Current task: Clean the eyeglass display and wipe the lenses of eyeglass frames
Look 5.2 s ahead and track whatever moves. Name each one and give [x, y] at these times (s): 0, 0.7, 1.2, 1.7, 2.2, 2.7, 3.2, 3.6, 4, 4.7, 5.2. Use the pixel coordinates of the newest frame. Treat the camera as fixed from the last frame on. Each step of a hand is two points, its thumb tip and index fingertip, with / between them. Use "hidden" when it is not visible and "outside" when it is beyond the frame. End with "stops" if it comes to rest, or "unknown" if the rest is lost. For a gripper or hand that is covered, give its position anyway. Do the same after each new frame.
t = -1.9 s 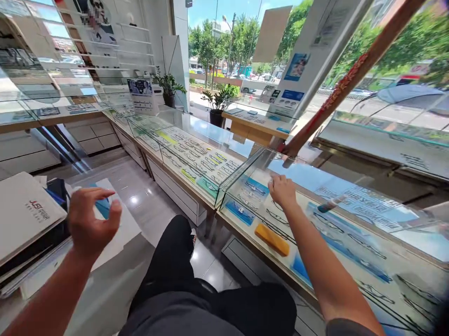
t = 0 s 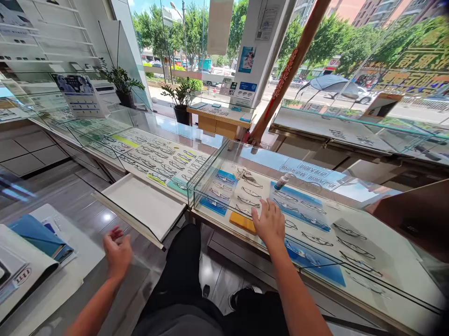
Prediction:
white display drawer with glass front: [142, 204] [136, 211] [132, 215] stops
patterned white cleaning cloth: [246, 175] [246, 175] [246, 175] [246, 175] [246, 175] [246, 175] [246, 175] [246, 175] [246, 175] [246, 175] [243, 165]
bunch of dark eyeglass frames: hidden hidden hidden hidden hidden [188, 176] [175, 179] [152, 201] [183, 182] [230, 185] [234, 183]
left hand: [131, 234]/[123, 229] [143, 233]/[129, 249] [175, 199]/[173, 199] [180, 184]/[183, 185] [185, 182]/[187, 183] [186, 183]/[186, 183] [177, 183]/[177, 183] [141, 200]/[144, 200] [173, 182]/[175, 179] [223, 185]/[223, 186] [229, 183]/[230, 184]

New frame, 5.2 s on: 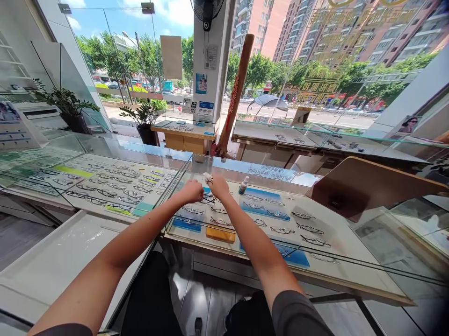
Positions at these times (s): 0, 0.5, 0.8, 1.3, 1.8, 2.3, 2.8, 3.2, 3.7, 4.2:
patterned white cleaning cloth: [208, 178] [258, 210] [260, 211] [265, 214] [267, 216] [268, 216] [267, 215] [265, 214] stops
bunch of thin-rimmed eyeglass frames: hidden hidden hidden hidden hidden [168, 185] [165, 189] [144, 206] [121, 243] [204, 180]
left hand: [199, 198]/[200, 199] [200, 198]/[199, 200] [199, 199]/[199, 199] [143, 269]/[140, 272] [161, 196]/[164, 196] [166, 194]/[167, 195] [166, 191]/[165, 193] [146, 206]/[145, 209] [118, 240]/[117, 244] [198, 180]/[197, 182]
right hand: [210, 182]/[211, 180] [255, 214]/[256, 210] [258, 215]/[261, 206] [258, 215]/[270, 201] [259, 216]/[270, 204] [261, 216]/[272, 208] [260, 216]/[268, 209] [259, 215]/[266, 208] stops

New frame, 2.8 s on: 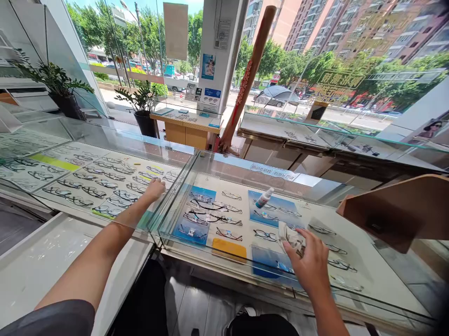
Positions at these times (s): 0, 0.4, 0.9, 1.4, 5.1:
bunch of thin-rimmed eyeglass frames: [162, 189] [137, 213] [98, 279] [212, 186] [213, 193]
left hand: [163, 193]/[163, 194] [138, 213]/[137, 217] [93, 275]/[91, 280] [205, 187]/[204, 189] [93, 277]/[101, 278]

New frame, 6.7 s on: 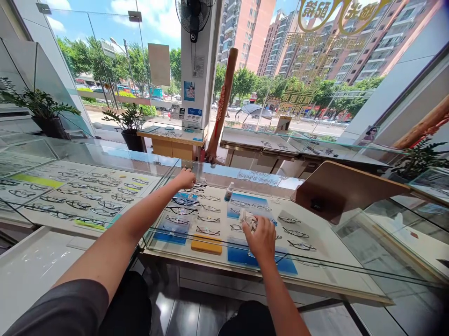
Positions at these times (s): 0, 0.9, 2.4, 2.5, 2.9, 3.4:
bunch of black-rimmed eyeglass frames: hidden [96, 212] [107, 215] [108, 215] [93, 221] hidden
left hand: [193, 186]/[194, 186] [130, 265]/[104, 273] unknown

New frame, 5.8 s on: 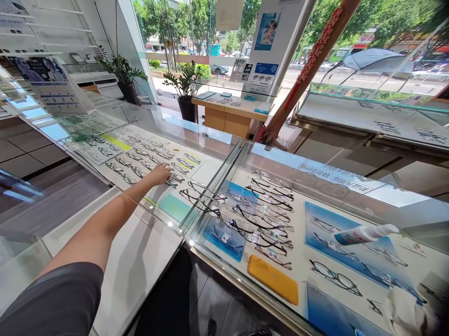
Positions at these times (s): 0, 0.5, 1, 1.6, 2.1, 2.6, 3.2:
patterned white cleaning cloth: hidden hidden [421, 328] [407, 317] [400, 311] [404, 315] [407, 316]
bunch of black eyeglass frames: [175, 176] [178, 178] [174, 178] [125, 272] [211, 180] [217, 174] [214, 177]
left hand: [165, 179]/[166, 181] [171, 181]/[171, 180] [167, 182]/[167, 181] [108, 262]/[114, 263] [194, 182]/[197, 181] [211, 177]/[213, 176] [217, 187]/[218, 185]

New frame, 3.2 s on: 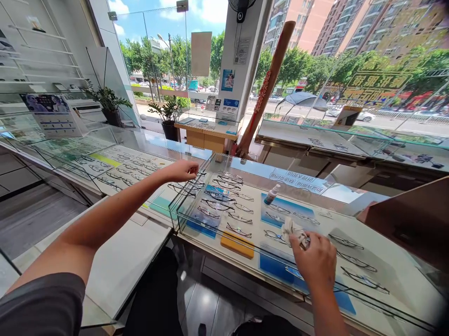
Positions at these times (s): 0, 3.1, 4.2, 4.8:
bunch of light metal eyeglass frames: hidden [146, 214] [201, 165] [202, 168]
left hand: [193, 177]/[194, 177] [137, 212]/[138, 212] [196, 167]/[196, 166] [198, 169]/[197, 167]

